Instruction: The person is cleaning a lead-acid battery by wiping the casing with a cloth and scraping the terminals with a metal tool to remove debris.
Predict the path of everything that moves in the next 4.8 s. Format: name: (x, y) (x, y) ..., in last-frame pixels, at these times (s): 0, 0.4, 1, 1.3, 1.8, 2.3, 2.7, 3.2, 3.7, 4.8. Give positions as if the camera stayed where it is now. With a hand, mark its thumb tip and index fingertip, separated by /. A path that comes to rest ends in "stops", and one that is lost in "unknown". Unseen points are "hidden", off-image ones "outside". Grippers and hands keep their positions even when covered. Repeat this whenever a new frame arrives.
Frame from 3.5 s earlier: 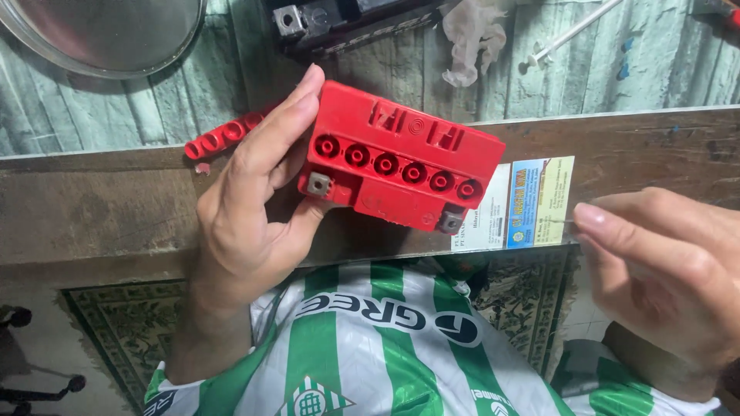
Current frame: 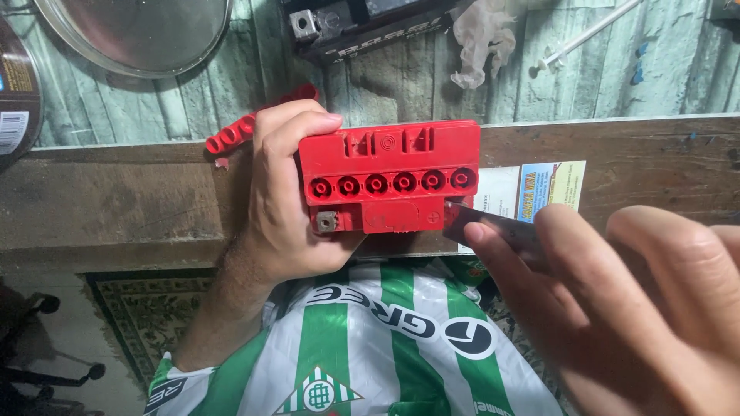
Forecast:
red-topped lead-acid battery: (391, 178) (382, 181) (369, 182) (381, 186) (391, 200) (395, 203) (387, 209) (413, 214) (410, 209) (421, 230)
flat metal scraper blade: hidden hidden (482, 239) (526, 266) (480, 231) (480, 229) (474, 222) (497, 221) (482, 227) (479, 234)
left hand: (387, 203)/(327, 120) (403, 242)/(326, 123) (387, 226)/(336, 135) (403, 231)/(335, 152) (416, 281)/(336, 174) (411, 324)/(353, 171) (386, 286)/(415, 150) (473, 211)/(456, 210) (456, 198)/(456, 198) (454, 201)/(442, 217)

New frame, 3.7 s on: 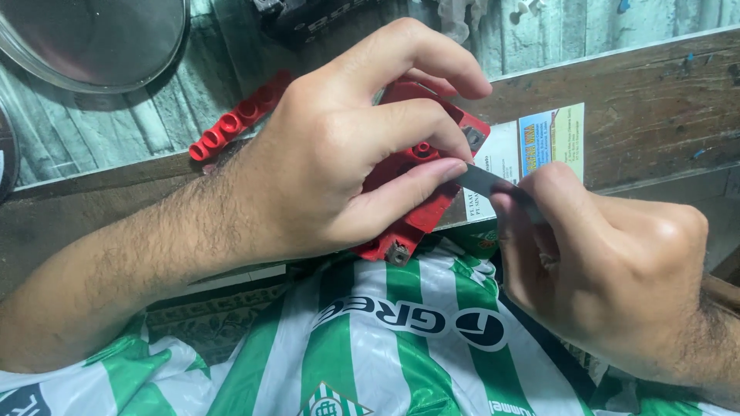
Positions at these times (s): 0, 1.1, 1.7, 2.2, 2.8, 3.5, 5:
red-topped lead-acid battery: (414, 171) (429, 190) (439, 195) (445, 177) (450, 162) (415, 177) (401, 176)
left hand: (461, 150)/(461, 150) (460, 153)/(450, 172) (472, 146)/(454, 165) (488, 171)/(467, 171) (510, 138)/(476, 161) (474, 186)/(467, 169) (397, 274)/(392, 78)
right hand: (504, 196)/(552, 232) (500, 200)/(518, 213) (515, 189)/(540, 243) (528, 196)/(530, 242) (508, 195)/(535, 224) (498, 198)/(532, 234) (497, 193)/(507, 219)

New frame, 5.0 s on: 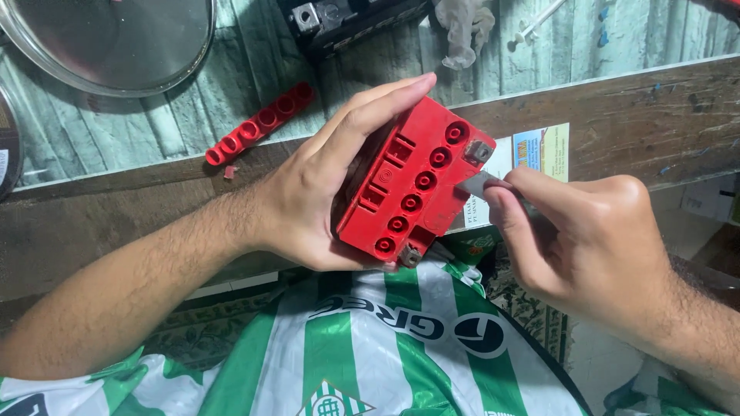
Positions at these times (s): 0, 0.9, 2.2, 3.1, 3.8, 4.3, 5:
flat metal scraper blade: (481, 185) (487, 184) (504, 172) (472, 201) (459, 199) (450, 192) (456, 193)
left hand: (408, 272)/(413, 94) (406, 272)/(412, 96) (425, 291)/(383, 122) (380, 231)/(377, 133) (379, 232)/(379, 134) (385, 212)/(392, 107) (391, 214)/(390, 96)
right hand: (498, 199)/(506, 222) (501, 197)/(519, 218) (517, 182)/(517, 197) (477, 203)/(510, 197) (478, 199)/(502, 208) (469, 200)/(483, 186) (472, 196)/(488, 208)

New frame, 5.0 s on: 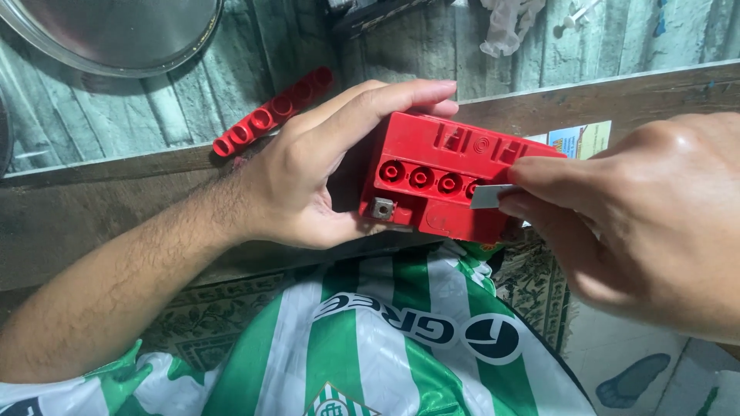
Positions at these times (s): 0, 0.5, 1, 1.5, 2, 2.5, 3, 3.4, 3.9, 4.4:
red-topped lead-acid battery: (456, 177) (467, 180) (465, 184) (466, 186) (464, 181) (459, 180) (471, 185) (466, 184) (465, 185) (531, 136)
flat metal scraper blade: (493, 196) (490, 194) (488, 195) (506, 199) (462, 195) (453, 192) (478, 196) (483, 185) (464, 189) (598, 123)
left hand: (428, 224)/(439, 89) (433, 227)/(444, 101) (431, 232)/(442, 104) (433, 238)/(446, 112) (432, 230)/(444, 109) (423, 222)/(446, 105) (420, 228)/(442, 115) (426, 230)/(445, 113) (425, 235)/(445, 115) (469, 172)/(494, 38)
right hand: (512, 202)/(528, 215) (521, 194)/(549, 209) (514, 199)/(536, 184) (505, 211)/(524, 184) (487, 211)/(510, 175) (487, 212)/(519, 187) (534, 215)/(547, 207) (516, 205)/(528, 200) (496, 215)/(508, 189) (629, 151)/(656, 134)

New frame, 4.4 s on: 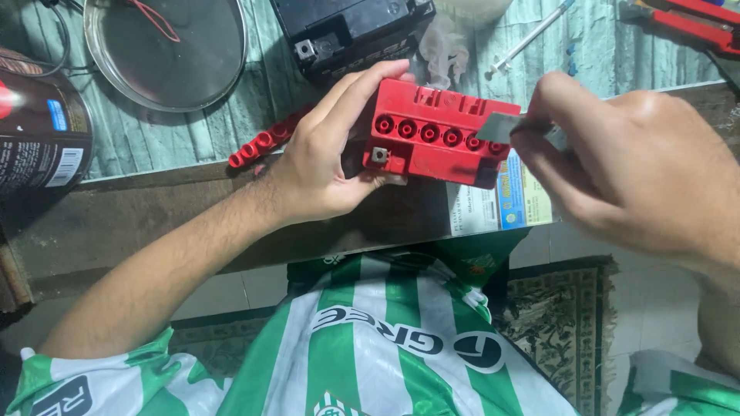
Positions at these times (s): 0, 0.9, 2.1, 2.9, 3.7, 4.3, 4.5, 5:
red-topped lead-acid battery: (441, 134) (437, 99) (450, 103) (443, 91) (449, 92) (450, 98) (451, 98) (454, 91)
flat metal scraper blade: (499, 128) (460, 107) (498, 104) (464, 102) (456, 116) (486, 120) (500, 105) (494, 115)
left hand: (407, 167)/(395, 66) (420, 145)/(389, 29) (424, 142)/(393, 36) (420, 130)/(398, 20) (417, 117)/(395, 25) (419, 122)/(397, 29) (420, 121)/(397, 32) (425, 123)/(393, 41)
right hand: (522, 146)/(544, 135) (487, 116)/(496, 109) (518, 109)/(547, 101) (484, 103)/(508, 105) (488, 125)/(514, 115) (517, 120)/(514, 104) (527, 116)/(543, 95) (517, 119)/(539, 122)

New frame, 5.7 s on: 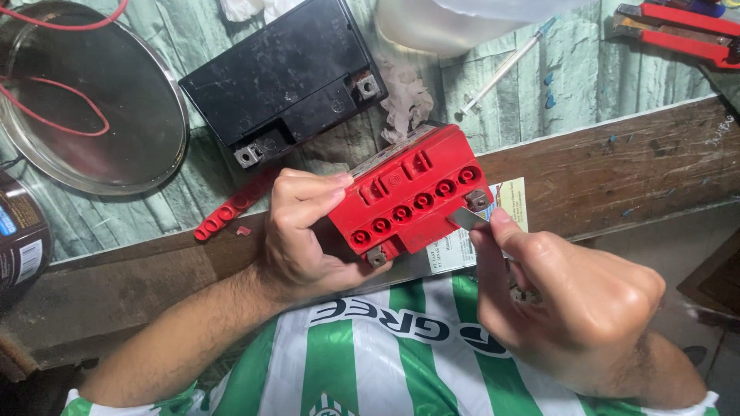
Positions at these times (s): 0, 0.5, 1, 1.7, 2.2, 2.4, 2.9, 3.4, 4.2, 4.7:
red-topped lead-acid battery: (409, 196) (413, 195) (416, 194) (403, 187) (393, 177) (390, 174) (392, 173) (392, 171) (398, 174) (404, 191)
flat metal scraper blade: (468, 220) (489, 236) (484, 228) (480, 264) (468, 251) (458, 228) (436, 244) (436, 236) (447, 245) (479, 256)
left hand: (393, 259)/(335, 197) (397, 257)/(335, 203) (410, 258)/(354, 183) (402, 247)/(349, 156) (395, 244)/(337, 149) (392, 244)/(334, 148) (394, 241)/(335, 148) (393, 241)/(335, 150) (395, 243)/(343, 152) (390, 257)/(360, 155)
right hand: (486, 230)/(501, 242) (500, 248)/(526, 248) (487, 240)/(503, 239) (491, 272)/(501, 284) (467, 263)/(491, 237) (453, 242)/(483, 225) (423, 266)/(459, 231) (419, 253)/(461, 224) (432, 270)/(469, 230) (488, 239)/(484, 225)

